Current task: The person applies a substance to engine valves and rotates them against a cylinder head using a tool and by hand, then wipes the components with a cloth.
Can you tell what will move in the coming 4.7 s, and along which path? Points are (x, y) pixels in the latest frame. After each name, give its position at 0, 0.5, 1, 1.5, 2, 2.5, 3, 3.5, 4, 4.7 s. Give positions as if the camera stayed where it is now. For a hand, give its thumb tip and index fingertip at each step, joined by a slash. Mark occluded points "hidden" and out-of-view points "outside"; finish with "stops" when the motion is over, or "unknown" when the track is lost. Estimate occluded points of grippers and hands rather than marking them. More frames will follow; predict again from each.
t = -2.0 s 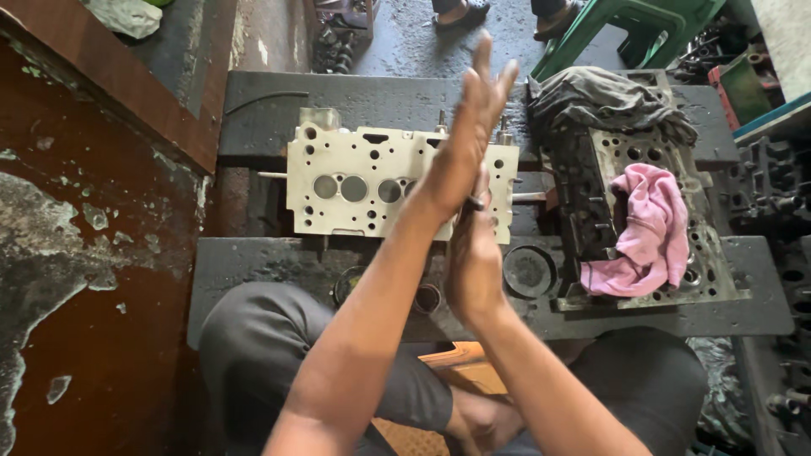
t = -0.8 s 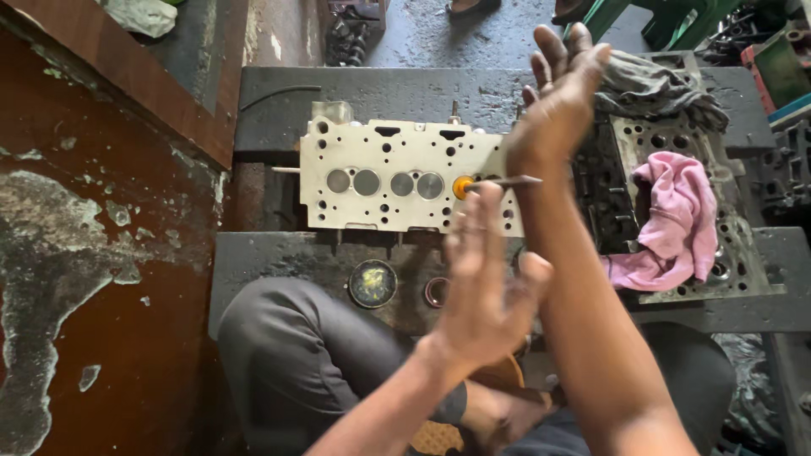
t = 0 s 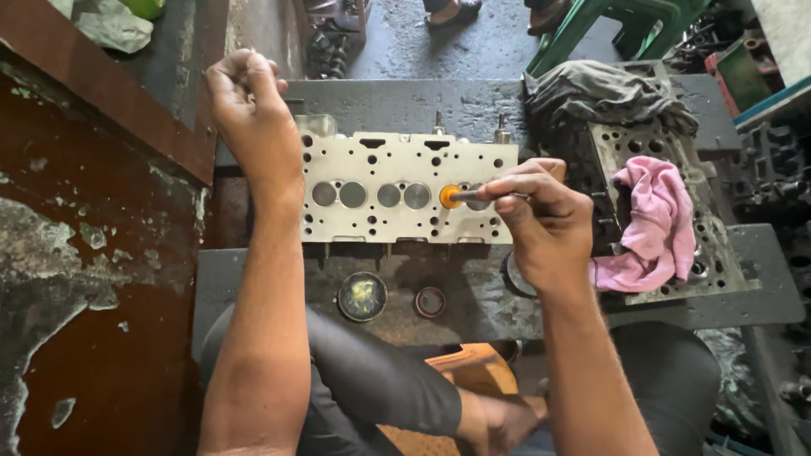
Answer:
valve lapping stick with orange suction cup: (475, 196) (479, 191) (466, 188) (468, 193) (475, 196) (458, 188) (475, 197) (477, 195) (478, 193) (471, 183)
left hand: (250, 55)/(253, 55) (255, 59)/(266, 59) (263, 62)/(274, 64) (268, 63)/(280, 64) (271, 64)/(282, 66) (281, 64)/(293, 66) (473, 175)/(477, 141) (471, 162)/(463, 200) (476, 139)/(455, 183) (501, 191)/(498, 177)
right hand: (490, 196)/(486, 190) (495, 190)/(484, 185) (485, 187)/(478, 189) (478, 212)/(493, 170) (507, 200)/(495, 199) (486, 189)/(479, 186) (458, 213)/(493, 179) (541, 234)/(543, 233) (530, 274)/(534, 268) (398, 345)/(380, 294)

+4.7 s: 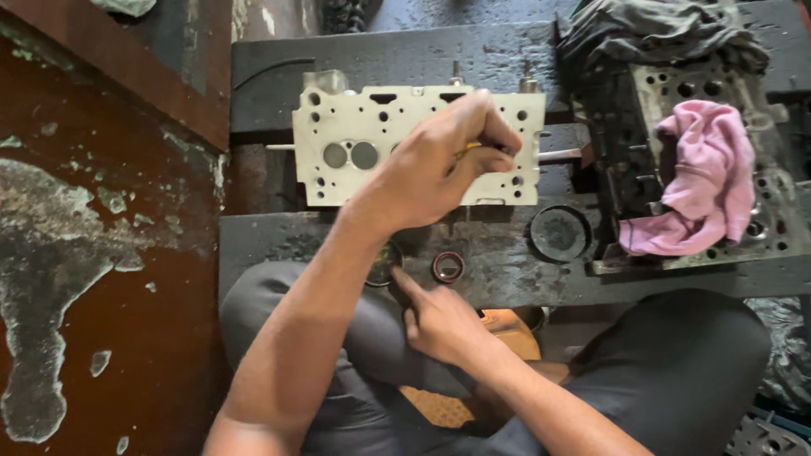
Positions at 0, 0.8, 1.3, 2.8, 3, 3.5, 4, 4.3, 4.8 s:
valve lapping stick with orange suction cup: (479, 147) (474, 149) (499, 138) (478, 129) (485, 138) (504, 148) (508, 150) (494, 139) (497, 145)
left hand: (511, 154)/(508, 139) (521, 148)/(509, 132) (514, 146)/(497, 134) (451, 80)/(453, 84) (475, 108)/(478, 105) (521, 156)/(503, 141) (519, 143)/(524, 128) (491, 109)/(495, 92) (497, 119)/(505, 101)
right hand: (412, 317)/(396, 267) (406, 313)/(382, 276) (481, 266)/(460, 194) (486, 225)/(491, 158) (503, 228)/(502, 152) (498, 227)/(493, 155) (495, 224)/(496, 155) stops

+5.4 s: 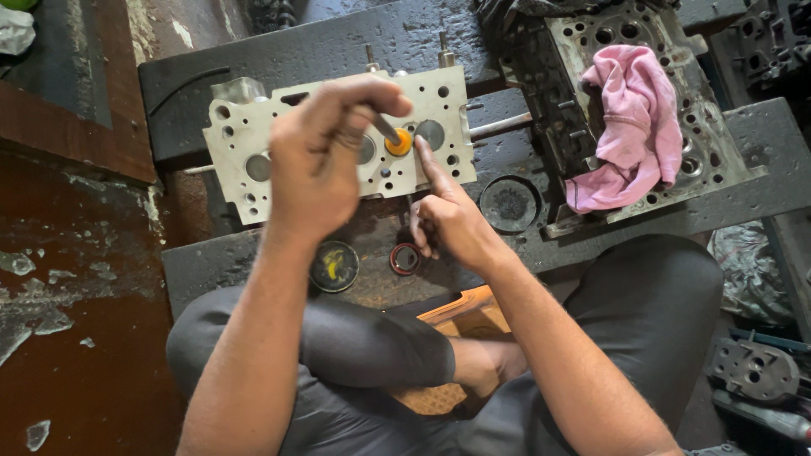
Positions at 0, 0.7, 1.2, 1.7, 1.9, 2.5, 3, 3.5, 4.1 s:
valve lapping stick with orange suction cup: (387, 129) (375, 125) (379, 131) (398, 135) (405, 129) (376, 124) (395, 139) (388, 142) (393, 137)
pink cloth: (632, 129) (632, 129) (632, 129) (632, 129) (632, 129) (632, 129) (632, 129) (619, 130) (602, 144)
left hand: (371, 105)/(387, 90) (350, 97)/(368, 89) (391, 132)/(382, 122) (424, 132)/(399, 119) (417, 129)/(416, 114) (360, 99)/(368, 84) (437, 140)/(398, 128) (425, 151)/(407, 120) (411, 148)/(395, 136)
right hand: (424, 209)/(419, 138) (432, 202)/(455, 111) (446, 207)/(461, 123) (437, 203)/(471, 124) (437, 204)/(474, 121) (439, 206)/(468, 116) (621, 140)/(651, 76) (610, 136)/(625, 130) (623, 134)/(644, 131)

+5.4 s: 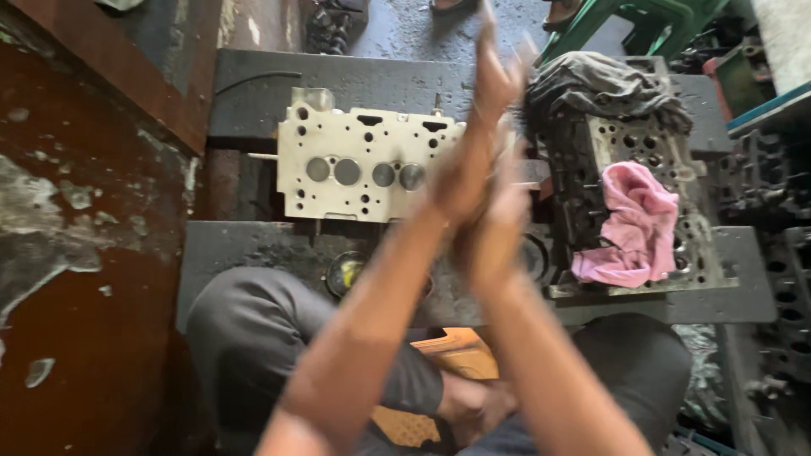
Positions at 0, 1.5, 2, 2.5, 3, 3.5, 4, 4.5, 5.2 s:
left hand: (516, 126)/(494, 46) (542, 208)/(493, 125) (510, 137)/(484, 57) (479, 85)/(476, 28) (515, 150)/(495, 82) (330, 184)/(337, 163) (318, 183)/(332, 162) (306, 187)/(331, 165) (562, 211)/(518, 115)
right hand: (488, 161)/(502, 111) (565, 86)/(562, 50) (522, 142)/(521, 100) (502, 174)/(484, 130) (530, 141)/(513, 104) (542, 132)/(513, 181) (496, 69)/(510, 128) (463, 80)/(493, 140) (573, 85)/(574, 46)

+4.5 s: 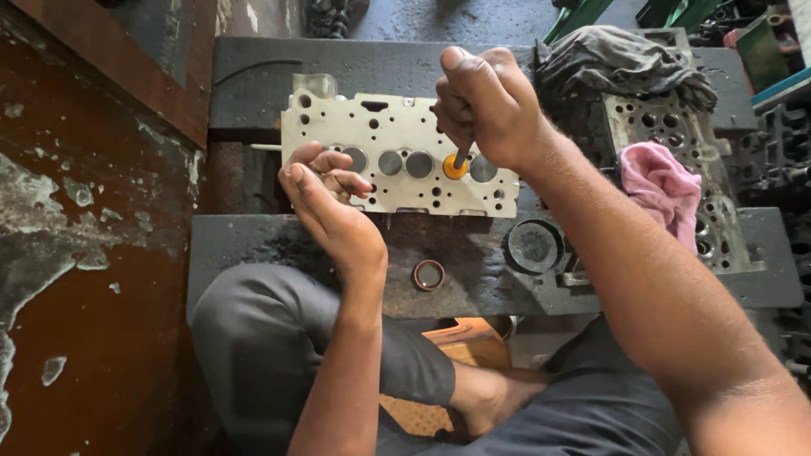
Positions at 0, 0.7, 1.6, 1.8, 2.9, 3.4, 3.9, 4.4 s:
valve lapping stick with orange suction cup: (460, 156) (482, 152) (492, 150) (483, 167) (463, 177) (492, 172) (458, 171) (497, 167)
left hand: (293, 172)/(319, 149) (558, 188)/(511, 88) (474, 106)/(453, 30) (480, 109)/(463, 33) (440, 49)/(480, 7) (490, 74)/(484, 17) (529, 181)/(489, 100) (568, 267)/(517, 173)
right hand: (453, 53)/(486, 117) (568, 58)/(569, 17) (530, 88)/(524, 45) (504, 127)/(503, 90) (492, 163)/(484, 121) (499, 153)/(498, 111) (546, 72)/(546, 30) (593, 22)/outside

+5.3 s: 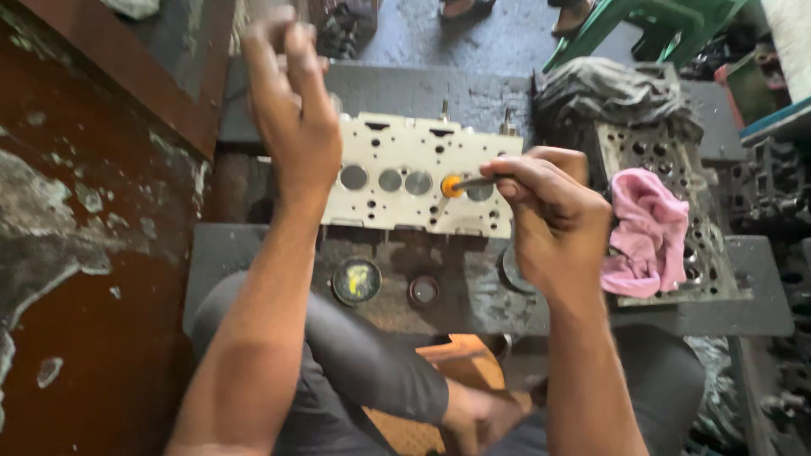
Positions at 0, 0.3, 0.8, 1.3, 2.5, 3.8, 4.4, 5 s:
valve lapping stick with orange suction cup: (476, 184) (493, 183) (478, 178) (486, 178) (481, 182) (476, 173) (482, 179) (501, 170)
left hand: (292, 46)/(299, 35) (298, 67)/(309, 66) (310, 70)/(330, 74) (351, 76)/(365, 84) (380, 79)/(389, 88) (385, 87)/(396, 94) (554, 236)/(514, 134) (483, 63)/(482, 17)
right hand: (500, 189)/(499, 166) (515, 179)/(510, 175) (507, 178)/(503, 174) (493, 179)/(505, 173) (519, 189)/(507, 183) (534, 80)/(526, 148) (583, 55)/(566, 28) (522, 166)/(518, 122)

